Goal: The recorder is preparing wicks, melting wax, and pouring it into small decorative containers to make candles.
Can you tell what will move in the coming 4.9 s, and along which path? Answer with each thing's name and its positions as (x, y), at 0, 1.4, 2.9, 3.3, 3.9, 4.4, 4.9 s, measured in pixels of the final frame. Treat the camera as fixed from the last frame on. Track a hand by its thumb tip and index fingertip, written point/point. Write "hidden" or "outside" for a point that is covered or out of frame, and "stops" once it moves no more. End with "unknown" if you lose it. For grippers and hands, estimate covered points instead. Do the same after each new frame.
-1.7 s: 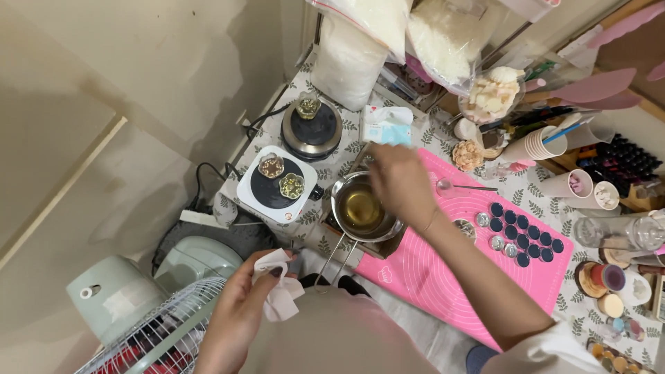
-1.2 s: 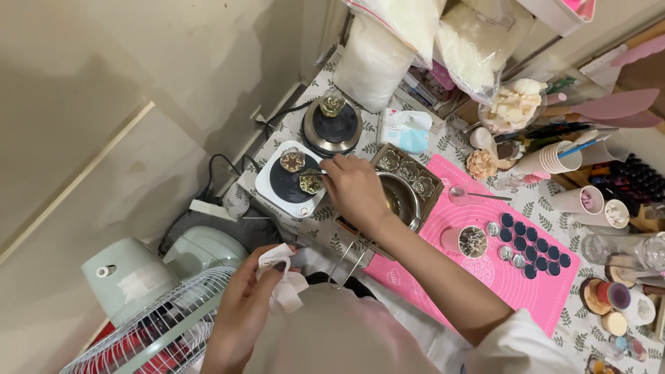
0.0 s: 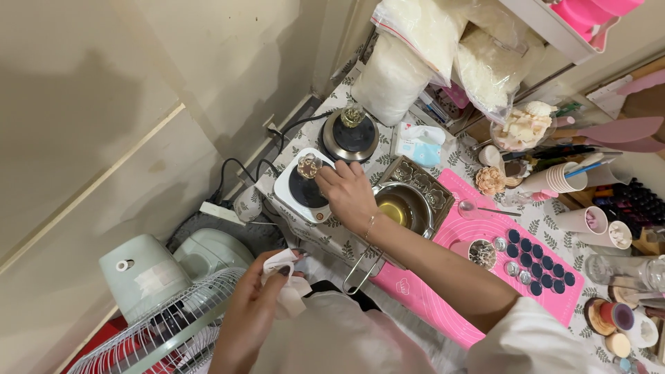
steel melting pot with wire handle: (400, 213) (400, 213) (392, 225) (391, 223) (395, 218) stops
black tweezers: hidden (415, 225) hidden (426, 200) (328, 191) stops
flower-shaped glass candle holder: (309, 166) (389, 211) hidden hidden hidden hidden hidden
left hand: (284, 272)/(294, 257) (355, 287)/(324, 250) (343, 280)/(327, 283) (350, 275)/(334, 277) stops
right hand: (325, 190)/(320, 182) (419, 226)/(415, 225) (430, 236)/(426, 225) (430, 208)/(434, 199) (341, 195)/(340, 191) (343, 196)/(335, 188) (342, 193)/(335, 185)

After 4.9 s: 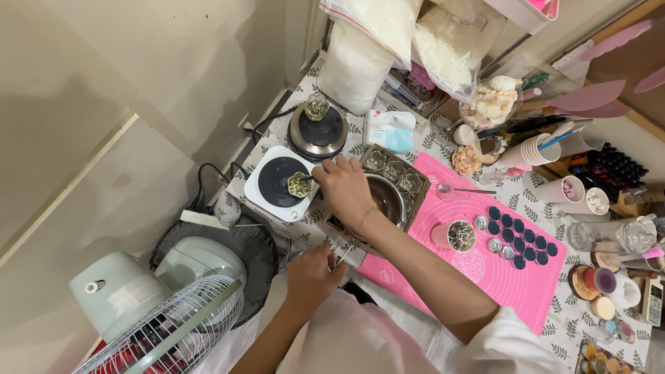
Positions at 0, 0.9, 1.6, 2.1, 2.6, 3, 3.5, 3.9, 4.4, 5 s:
steel melting pot with wire handle: (377, 205) (375, 205) (373, 205) (375, 206) (374, 205) (374, 205) (376, 206) (375, 206) (365, 208) (364, 207)
black tweezers: (309, 179) (305, 183) (308, 183) (309, 180) (308, 182) (307, 184) (309, 180) (314, 188) (443, 202) (482, 259)
right hand: (326, 184)/(319, 177) (319, 188)/(311, 179) (322, 187)/(316, 179) (320, 183)/(320, 178) (320, 185)/(318, 181) (324, 186)/(316, 178) (323, 183)/(321, 181) (325, 186)/(325, 184) (448, 207)/(450, 203) (485, 266)/(489, 263)

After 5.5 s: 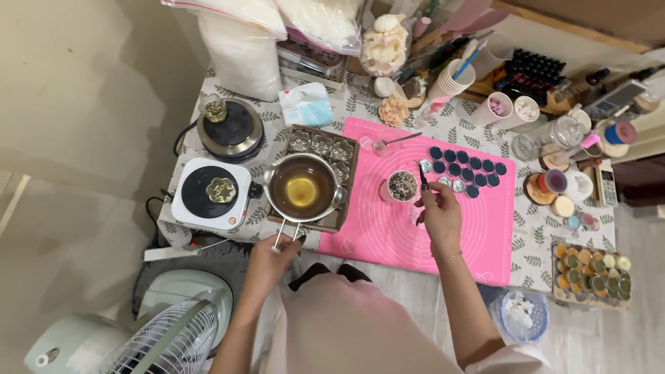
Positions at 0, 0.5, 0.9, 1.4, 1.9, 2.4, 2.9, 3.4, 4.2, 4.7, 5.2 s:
steel melting pot with wire handle: (302, 187) (237, 167) (117, 201) (121, 208) (120, 204) (125, 205) (161, 188) (184, 181) (197, 178) (193, 181) (187, 185)
black tweezers: (424, 181) (349, 173) (229, 194) (230, 190) (229, 188) (231, 183) (181, 190) (224, 161) (234, 149) (218, 167) (302, 158)
crumpled white tissue: (275, 249) (231, 262) (156, 294) (162, 294) (159, 288) (166, 280) (191, 262) (206, 259) (215, 258) (209, 257) (197, 258)
flower-shaped glass candle holder: (220, 190) (220, 190) (220, 190) (220, 190) (220, 180) (220, 175) (167, 180) (196, 184) (204, 164) (193, 179) (268, 161)
left hand: (298, 243)/(296, 250) (258, 245)/(262, 256) (178, 266)/(187, 281) (181, 266)/(189, 280) (178, 261)/(185, 274) (182, 256)/(190, 266) (209, 243)/(215, 253) (224, 240)/(228, 253) (234, 240)/(236, 250) (227, 240)/(231, 249) (216, 242)/(219, 253)
right hand: (425, 190)/(424, 187) (350, 182)/(352, 175) (244, 199)/(240, 189) (249, 196)/(240, 189) (251, 197)/(238, 188) (259, 196)/(239, 182) (220, 186)/(191, 177) (232, 161)/(227, 160) (245, 149)/(240, 151) (232, 165)/(224, 163) (315, 162)/(311, 155)

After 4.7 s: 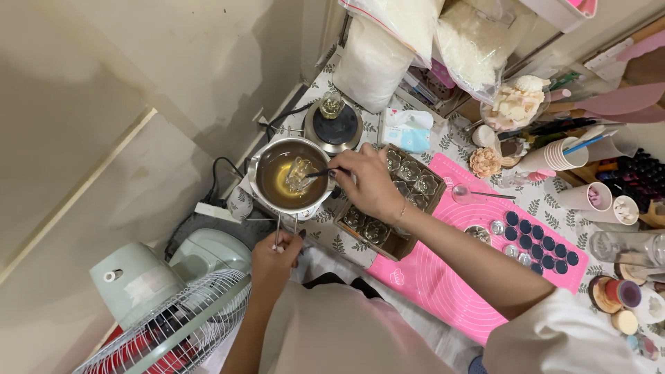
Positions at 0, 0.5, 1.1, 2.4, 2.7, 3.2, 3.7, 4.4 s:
black tweezers: (324, 172) (403, 192) hidden (346, 97) (335, 94) (336, 99) stops
crumpled white tissue: (279, 248) (266, 245) (262, 244) (253, 250) (249, 244) (248, 241) (247, 245) (229, 225)
flower-shaped glass candle holder: (299, 176) (374, 185) (390, 244) stops
left hand: (299, 239)/(299, 248) (287, 237)/(285, 248) (285, 237)/(283, 239) (283, 244)/(252, 221) (277, 239)/(249, 215) (277, 232)/(248, 212) (281, 241)/(248, 216) (268, 230)/(234, 200)
right hand: (337, 176)/(330, 171) (414, 201)/(412, 193) (413, 268)/(405, 255) (366, 101)/(356, 93) (359, 96)/(346, 89) (355, 100)/(345, 96) (356, 99)/(346, 94) (358, 104)/(350, 99)

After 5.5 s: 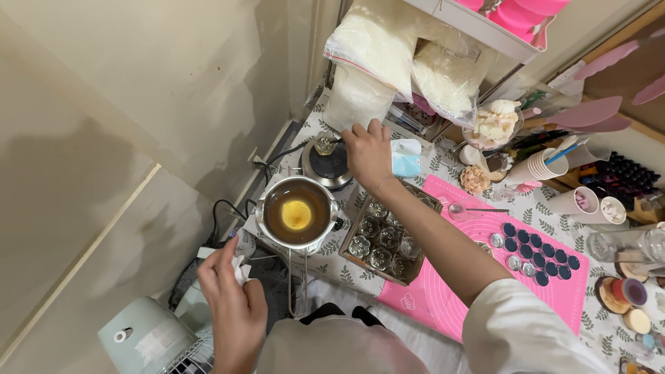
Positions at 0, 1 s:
black tweezers: (337, 140) (497, 278)
crumpled white tissue: (240, 270) (335, 245)
left hand: (248, 281)/(234, 239) (332, 256)/(346, 224)
right hand: (350, 143)/(344, 138) (504, 288)/(506, 283)

